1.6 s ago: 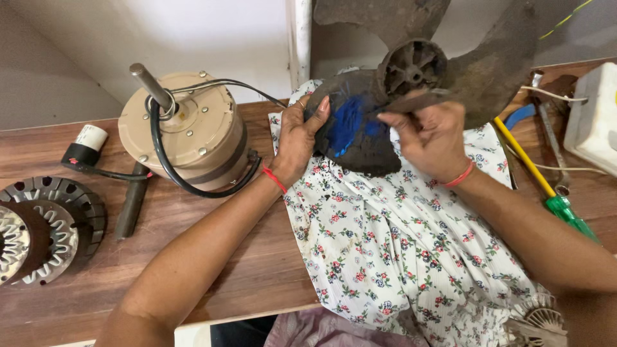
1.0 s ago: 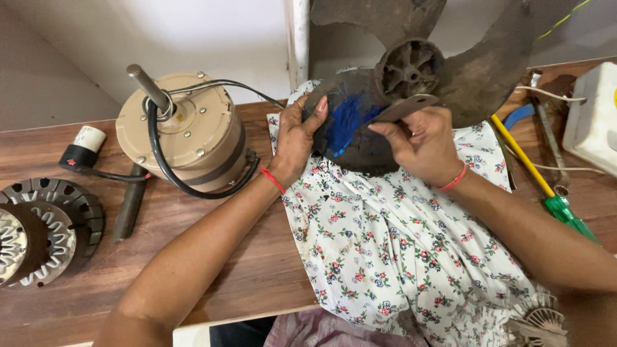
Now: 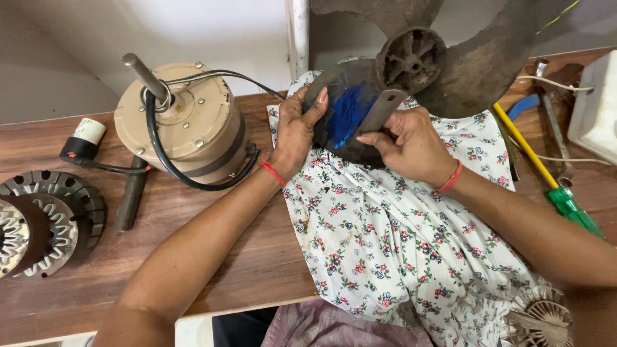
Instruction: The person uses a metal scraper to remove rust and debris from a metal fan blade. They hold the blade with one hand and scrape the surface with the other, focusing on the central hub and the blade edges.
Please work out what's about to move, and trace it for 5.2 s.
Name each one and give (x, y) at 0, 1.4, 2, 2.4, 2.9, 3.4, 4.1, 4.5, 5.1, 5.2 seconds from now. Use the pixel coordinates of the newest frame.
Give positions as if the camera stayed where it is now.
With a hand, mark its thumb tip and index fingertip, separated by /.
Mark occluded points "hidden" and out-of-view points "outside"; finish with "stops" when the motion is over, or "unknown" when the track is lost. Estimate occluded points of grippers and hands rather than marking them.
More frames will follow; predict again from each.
dirty three-bladed fan propeller: (412, 59) (412, 59) (414, 58) (415, 57) (417, 62) (420, 60) (419, 58) (421, 59) (418, 40) (409, 56)
flat metal scraper: (378, 116) (364, 132) (356, 133) (357, 135) (346, 143) (358, 126) (361, 124) (413, 93) (414, 109) (411, 105)
left hand: (326, 94)/(333, 87) (328, 94)/(334, 91) (330, 94)/(335, 94) (328, 95)/(334, 92) (334, 99)/(335, 94) (334, 97)/(336, 95) (332, 98)/(334, 95) (347, 123)/(343, 99) (328, 89)/(321, 73) (326, 92)/(317, 76)
right hand: (362, 138)/(366, 135) (359, 144)/(357, 143) (350, 146)/(364, 153) (346, 151)/(346, 149) (341, 156)/(340, 151) (342, 140)/(343, 138) (349, 138)/(349, 137) (374, 117)/(374, 114) (383, 119)/(387, 116) (381, 119)/(382, 116)

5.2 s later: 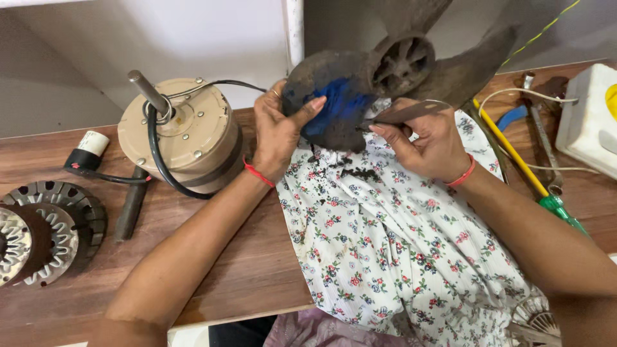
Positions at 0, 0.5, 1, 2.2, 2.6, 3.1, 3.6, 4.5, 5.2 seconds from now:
dirty three-bladed fan propeller: (402, 65) (391, 54) stops
flat metal scraper: (405, 113) (404, 97) (388, 94) (418, 82) (385, 101) (428, 90) (417, 95) (407, 101) (370, 114)
left hand: (321, 100)/(312, 84) (322, 112)/(309, 85) (322, 110)/(291, 101) (321, 114)/(304, 91) (322, 113)/(290, 111) (319, 114)/(307, 86) (318, 112)/(292, 108) (323, 113)/(311, 87) (315, 110)/(294, 99)
right hand: (375, 126)/(377, 123) (377, 113)/(374, 106) (372, 114)/(374, 110) (384, 95)/(383, 93) (368, 119)/(371, 118) (395, 97)/(395, 92) (387, 96)/(388, 92) (379, 104)/(383, 100) (360, 127)/(361, 123)

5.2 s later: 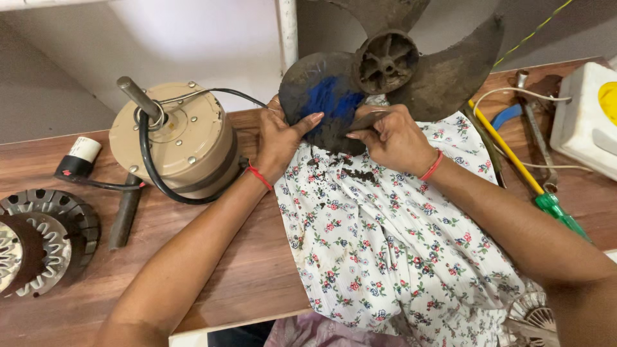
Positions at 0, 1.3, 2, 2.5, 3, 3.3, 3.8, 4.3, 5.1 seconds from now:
flat metal scraper: (366, 120) (367, 123) (374, 109) (392, 102) (373, 109) (372, 107) (400, 102) (378, 181) (359, 121)
left hand: (312, 116)/(292, 106) (318, 118)/(309, 92) (319, 117)/(309, 91) (320, 116)/(310, 96) (320, 117)/(310, 93) (319, 117)/(308, 92) (320, 119)/(310, 92) (320, 118)/(311, 94) (321, 117)/(314, 101)
right hand: (356, 132)/(357, 129) (366, 145)/(363, 138) (367, 133)/(366, 126) (372, 119)/(374, 115) (368, 132)/(366, 127) (364, 134)/(360, 127) (388, 136)/(387, 129) (389, 177)/(382, 164) (384, 155)/(386, 139)

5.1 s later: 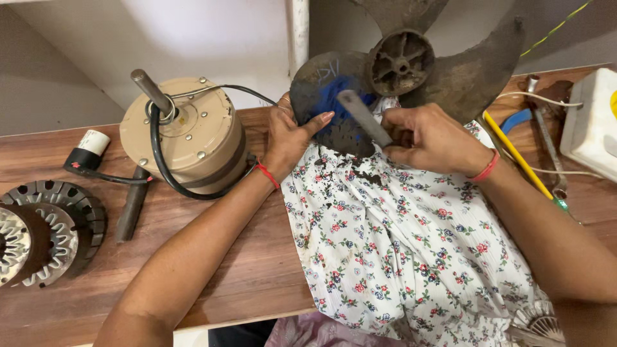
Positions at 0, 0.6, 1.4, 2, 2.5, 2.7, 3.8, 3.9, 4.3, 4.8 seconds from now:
flat metal scraper: (368, 121) (367, 122) (365, 124) (367, 141) (366, 119) (364, 132) (359, 147) (358, 148) (357, 121) (359, 147)
left hand: (329, 116)/(322, 100) (329, 117)/(319, 94) (328, 116)/(315, 90) stops
right hand: (393, 157)/(395, 140) (385, 140)/(392, 131) (390, 130)/(386, 119) (387, 141)/(384, 135) (380, 124)/(388, 121) (382, 133)/(389, 130) (379, 145)/(384, 141) (376, 146)/(383, 141) (369, 127)/(383, 127) (374, 143)/(382, 138)

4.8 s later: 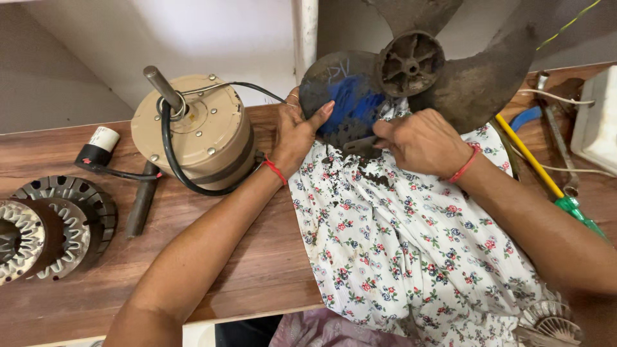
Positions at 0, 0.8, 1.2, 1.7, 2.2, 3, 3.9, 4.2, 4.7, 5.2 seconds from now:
flat metal scraper: (366, 145) (359, 124) (363, 143) (369, 130) (380, 125) (385, 103) (377, 139) (378, 137) (386, 130) (438, 67)
left hand: (331, 107)/(321, 87) (324, 98)/(324, 88) (323, 97)/(323, 89) (322, 97)/(317, 97) (325, 98)/(285, 73) (347, 123)/(335, 120) (365, 146)/(364, 104) (365, 145)/(367, 123) (355, 131)/(356, 121) (359, 141)/(353, 134)
right hand: (382, 140)/(390, 135) (384, 136)/(354, 116) (390, 147)/(356, 131) (397, 134)/(365, 120) (389, 131)/(377, 110) (417, 102)/(444, 75) (392, 148)/(393, 128) (392, 140)/(388, 128) (375, 132)/(370, 118) (411, 85)/(410, 78)

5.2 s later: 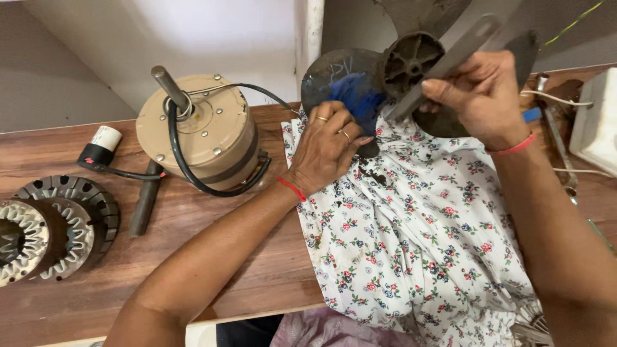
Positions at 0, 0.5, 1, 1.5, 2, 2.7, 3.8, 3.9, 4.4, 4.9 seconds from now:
flat metal scraper: (443, 67) (403, 94) (414, 100) (416, 118) (416, 115) (416, 132) (421, 122) (431, 115) (392, 100) (386, 102)
left hand: (363, 140)/(358, 133) (381, 180)/(365, 163) (391, 181)/(382, 129) (387, 187)/(394, 179) (400, 169)/(385, 152) (379, 165)/(376, 157) (402, 164)/(388, 151) (397, 166)/(383, 141) (371, 186)/(366, 174) (338, 136)/(311, 100)
right hand: (416, 85)/(416, 78) (393, 116)/(389, 108) (407, 125)/(406, 116) (408, 136)/(409, 127) (400, 139)/(403, 132) (401, 160)/(399, 151) (406, 150)/(405, 140) (414, 137)/(413, 125) (379, 124)/(394, 113) (374, 121)/(397, 119)

